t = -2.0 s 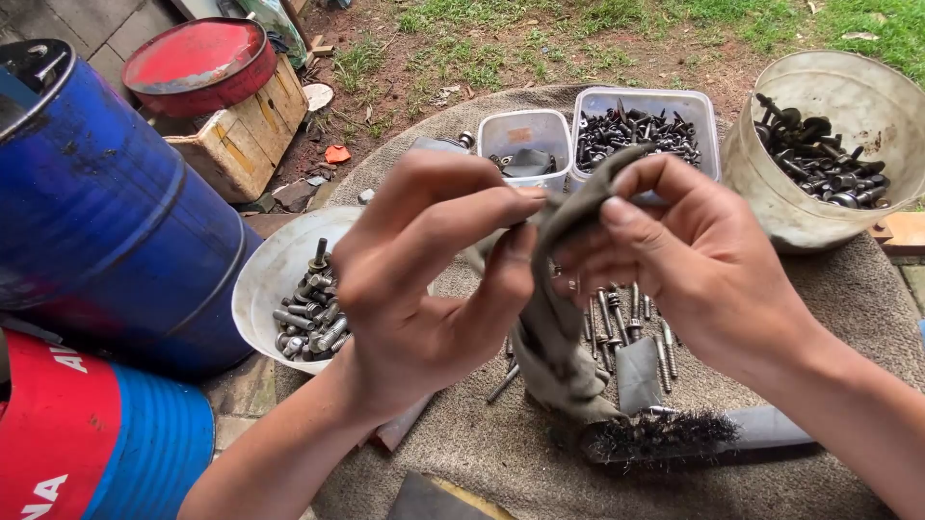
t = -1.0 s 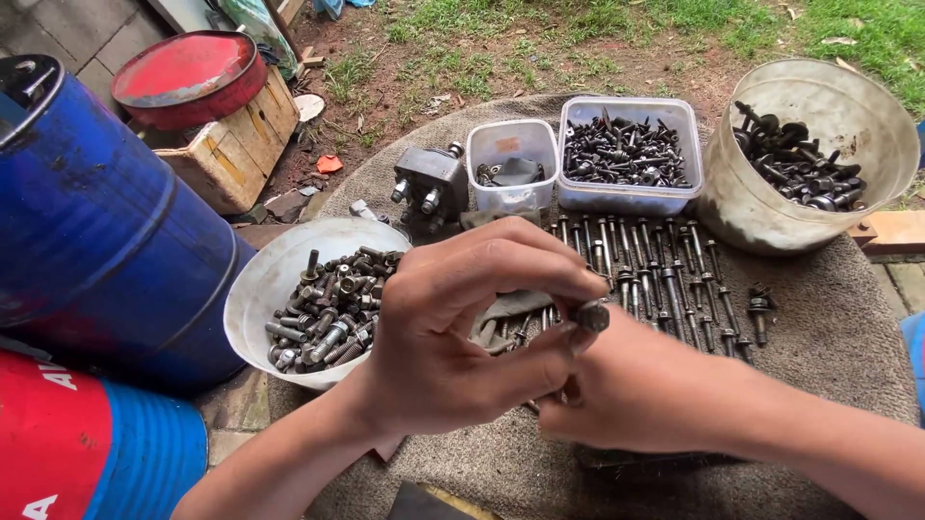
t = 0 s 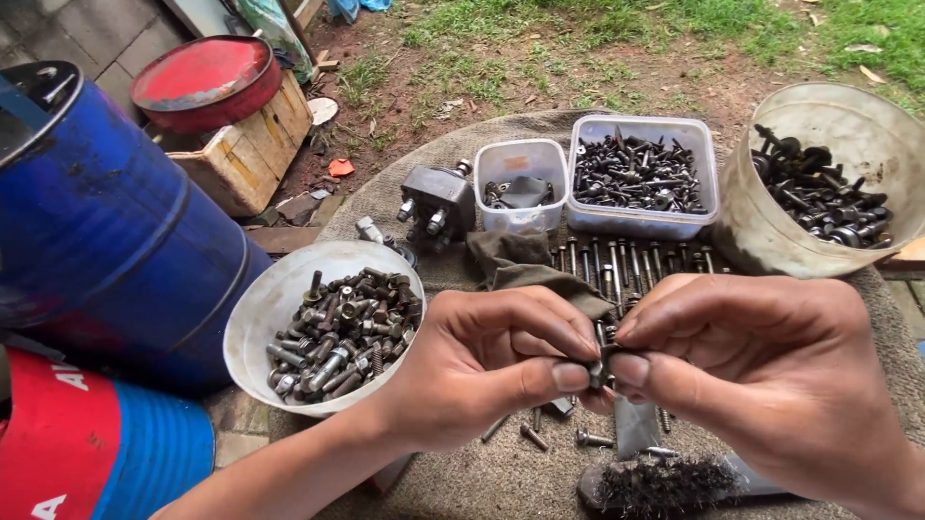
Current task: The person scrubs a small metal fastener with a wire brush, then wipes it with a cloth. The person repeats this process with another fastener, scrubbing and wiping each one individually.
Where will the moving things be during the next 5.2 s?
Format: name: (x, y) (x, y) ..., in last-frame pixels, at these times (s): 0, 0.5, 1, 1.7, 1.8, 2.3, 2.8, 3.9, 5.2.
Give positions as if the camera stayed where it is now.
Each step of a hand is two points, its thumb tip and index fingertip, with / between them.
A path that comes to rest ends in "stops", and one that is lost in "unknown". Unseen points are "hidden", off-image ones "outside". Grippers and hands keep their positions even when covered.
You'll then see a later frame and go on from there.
small hex-head bolt: (597, 373) (594, 348) (591, 366) (591, 369) (594, 368) (594, 356) (598, 357) (602, 356) (605, 368)
small dark scrap of sandpaper: (614, 351) (606, 326) (609, 360) (607, 367) (612, 357) (606, 358) (610, 357) (615, 370) (622, 366)
left hand: (576, 383)/(589, 356) (578, 365)/(585, 337) (579, 385)/(575, 368) (583, 388)/(579, 373) (582, 385)/(577, 370) (579, 379)/(573, 362) (581, 378)/(580, 360) stops
right hand: (620, 378)/(621, 352) (610, 347)/(615, 326) (613, 382)/(621, 367) (611, 385)/(629, 386) (614, 372)/(633, 372) (608, 369)/(624, 372) (607, 370)/(631, 381) (614, 384)/(637, 386) (631, 370)/(643, 365)

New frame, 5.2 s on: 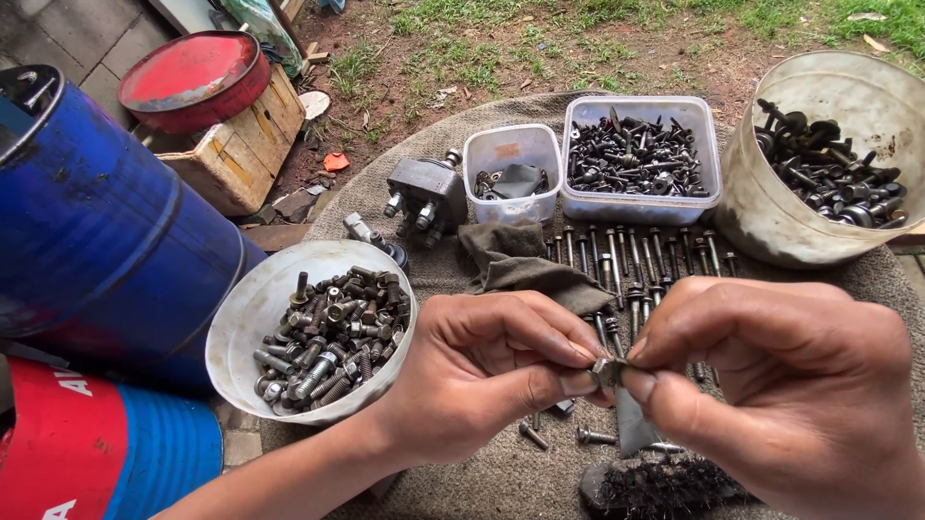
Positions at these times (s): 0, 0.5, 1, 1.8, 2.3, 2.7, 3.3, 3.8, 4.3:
small hex-head bolt: (601, 373) (607, 379) (596, 372) (590, 375) (591, 378) (594, 386) (605, 400) (612, 409) (608, 395)
small dark scrap of sandpaper: (620, 368) (623, 382) (633, 382) (614, 367) (611, 371) (616, 375) (629, 395) (636, 413) (631, 401)
left hand: (580, 386)/(578, 365) (586, 390)/(582, 371) (571, 388)/(568, 366) (576, 400)/(559, 385) (578, 400)/(561, 385) (581, 411)/(563, 392) (586, 414)/(578, 391) (584, 418)/(590, 388) (580, 407)/(582, 380)
right hand: (629, 373)/(642, 367) (633, 385)/(642, 391) (639, 394)/(655, 380) (617, 375)/(651, 386) (612, 379)/(651, 387) (616, 377)/(655, 390) (635, 404)/(674, 403) (638, 421)/(676, 414) (632, 412)/(676, 413)

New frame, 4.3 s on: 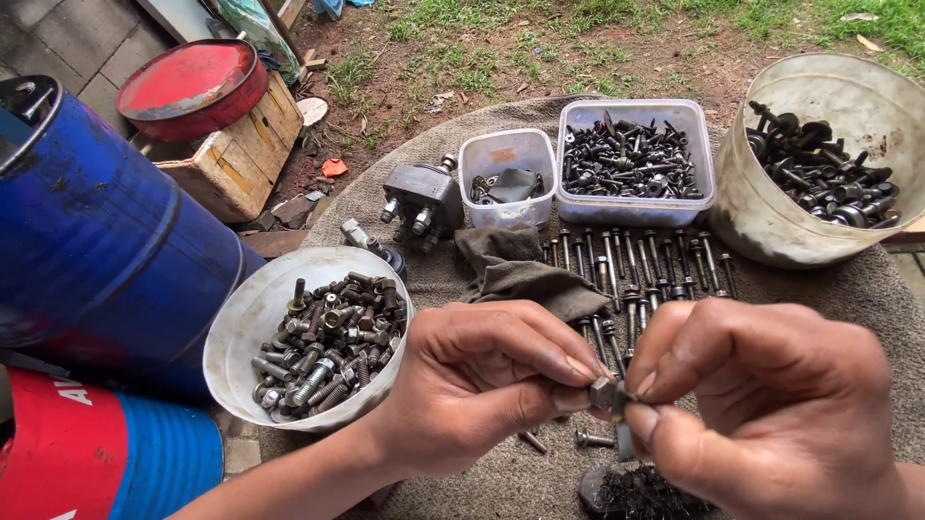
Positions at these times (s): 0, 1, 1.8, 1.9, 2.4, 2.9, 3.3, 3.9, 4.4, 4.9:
small hex-head bolt: (601, 391) (602, 394) (601, 390) (603, 395) (595, 394) (593, 387) (592, 386) (585, 378) (586, 380) (591, 386)
small dark scrap of sandpaper: (624, 397) (619, 398) (623, 383) (625, 388) (621, 373) (614, 386) (611, 377) (604, 375) (604, 374) (611, 381)
left hand: (575, 404)/(576, 377) (579, 405)/(581, 383) (590, 400)/(588, 381) (591, 406)/(588, 384) (576, 399)/(582, 378) (571, 390)/(585, 367) (588, 418)/(584, 369) (582, 402)/(574, 375) (580, 404)/(569, 380) (584, 412)/(579, 383)
right hand: (626, 409)/(669, 408) (623, 410)/(665, 410) (625, 391)/(659, 400) (622, 396)/(664, 403) (635, 389)/(633, 354) (622, 399)/(633, 389) (618, 393)/(628, 380) (611, 391)/(631, 381) (608, 393)/(630, 382) (620, 395)/(640, 387)

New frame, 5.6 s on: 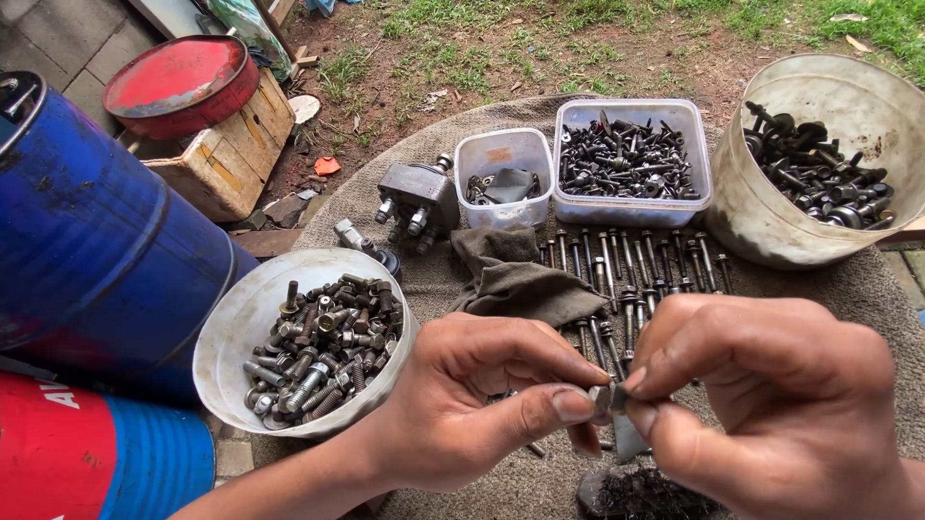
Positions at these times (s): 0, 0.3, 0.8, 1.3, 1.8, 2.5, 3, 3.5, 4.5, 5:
small hex-head bolt: (600, 399) (596, 396) (594, 390) (586, 383) (589, 388) (598, 399) (596, 399) (599, 404) (597, 406) (585, 397)
small dark scrap of sandpaper: (620, 396) (610, 399) (607, 393) (606, 387) (605, 379) (611, 390) (609, 396) (611, 386) (609, 395) (597, 384)
left hand: (577, 410)/(600, 384) (575, 401)/(594, 380) (575, 399)/(589, 374) (565, 385)/(584, 366) (566, 389)/(585, 369) (577, 407)/(583, 376) (579, 405)/(577, 360) (583, 414)/(581, 369) (583, 410)/(586, 368) (570, 404)/(565, 361)
right hand: (630, 398)/(640, 392) (619, 386)/(619, 390) (618, 389)/(619, 388) (615, 380)/(628, 377) (609, 388)/(625, 373) (615, 400)/(630, 396) (612, 401)/(633, 404) (618, 393)/(634, 392) (615, 404)/(633, 407) (609, 409)/(623, 401)

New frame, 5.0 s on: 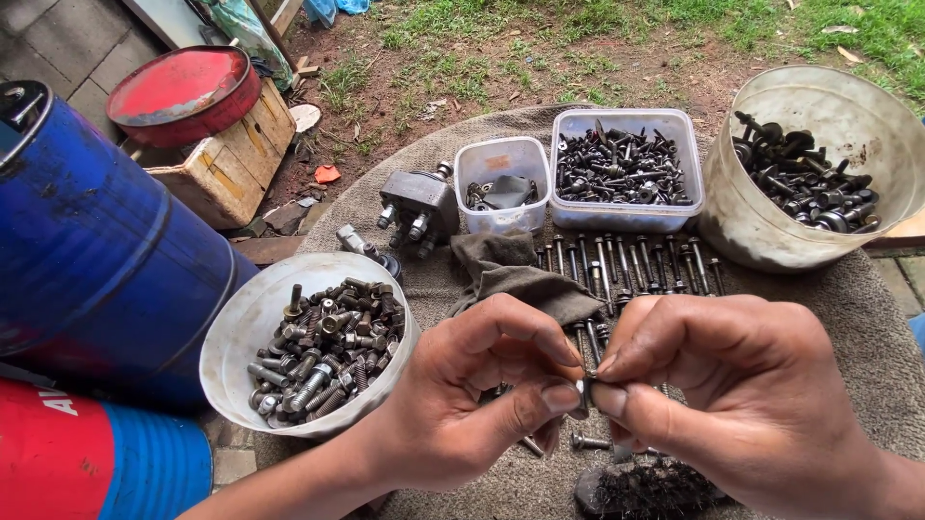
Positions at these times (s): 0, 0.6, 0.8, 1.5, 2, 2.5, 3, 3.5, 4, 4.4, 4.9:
small dark scrap of sandpaper: (593, 380) (614, 357) (611, 369) (605, 397) (605, 399) (606, 394) (610, 406) (603, 381) (619, 365) (605, 388) (610, 391)
left hand: (567, 400)/(563, 359) (560, 396)/(560, 351) (559, 401)/(558, 349) (580, 414)/(588, 388) (585, 417)/(593, 391) (576, 408)/(592, 380) (578, 414)/(594, 390) (566, 400)/(575, 374) (578, 418)/(580, 397) stops
right hand: (604, 404)/(617, 396) (626, 368)/(636, 363) (625, 381)/(626, 364) (606, 402)/(626, 397) (609, 397)/(626, 403) (604, 399)/(624, 394) (619, 396)/(628, 407) (610, 391)/(623, 388) (626, 374)/(640, 370) (611, 391)/(622, 394) (626, 390)/(630, 395)

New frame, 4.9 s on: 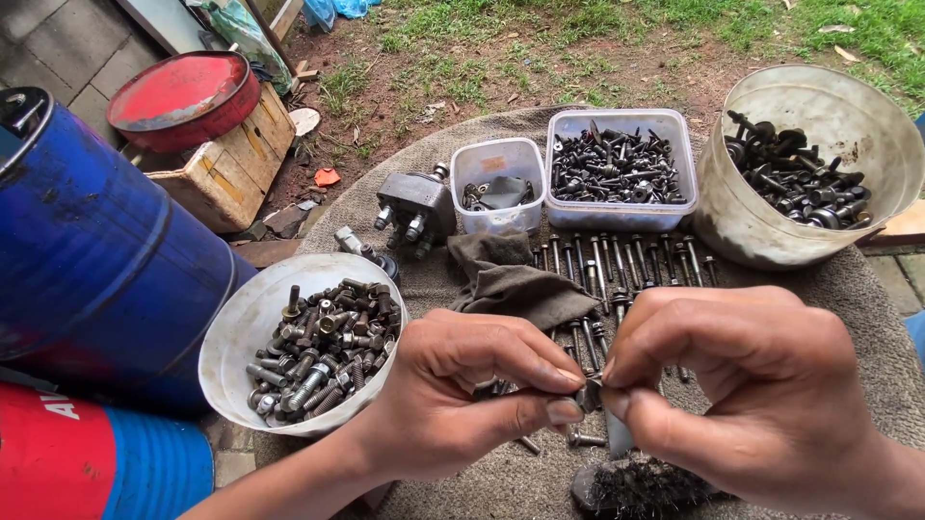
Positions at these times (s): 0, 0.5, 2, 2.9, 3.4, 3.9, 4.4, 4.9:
small hex-head bolt: (587, 394) (588, 402) (583, 373) (590, 341) (579, 311) (570, 312) (583, 320) (587, 313)
small dark scrap of sandpaper: (600, 386) (604, 399) (594, 360) (616, 337) (594, 328) (588, 326) (590, 341) (600, 328)
left hand: (572, 419)/(568, 390) (576, 426)/(572, 396) (581, 400)/(570, 382) (575, 351)/(592, 308) (564, 326)/(583, 278) (553, 322)/(570, 284) (571, 326)/(579, 297) (572, 325)/(580, 299)
right hand: (615, 384)/(618, 390) (609, 399)/(616, 402) (596, 375)/(601, 361) (621, 374)/(602, 322) (605, 352)/(592, 329) (592, 346)/(595, 330) (587, 346)/(608, 344) (596, 335)/(614, 336)

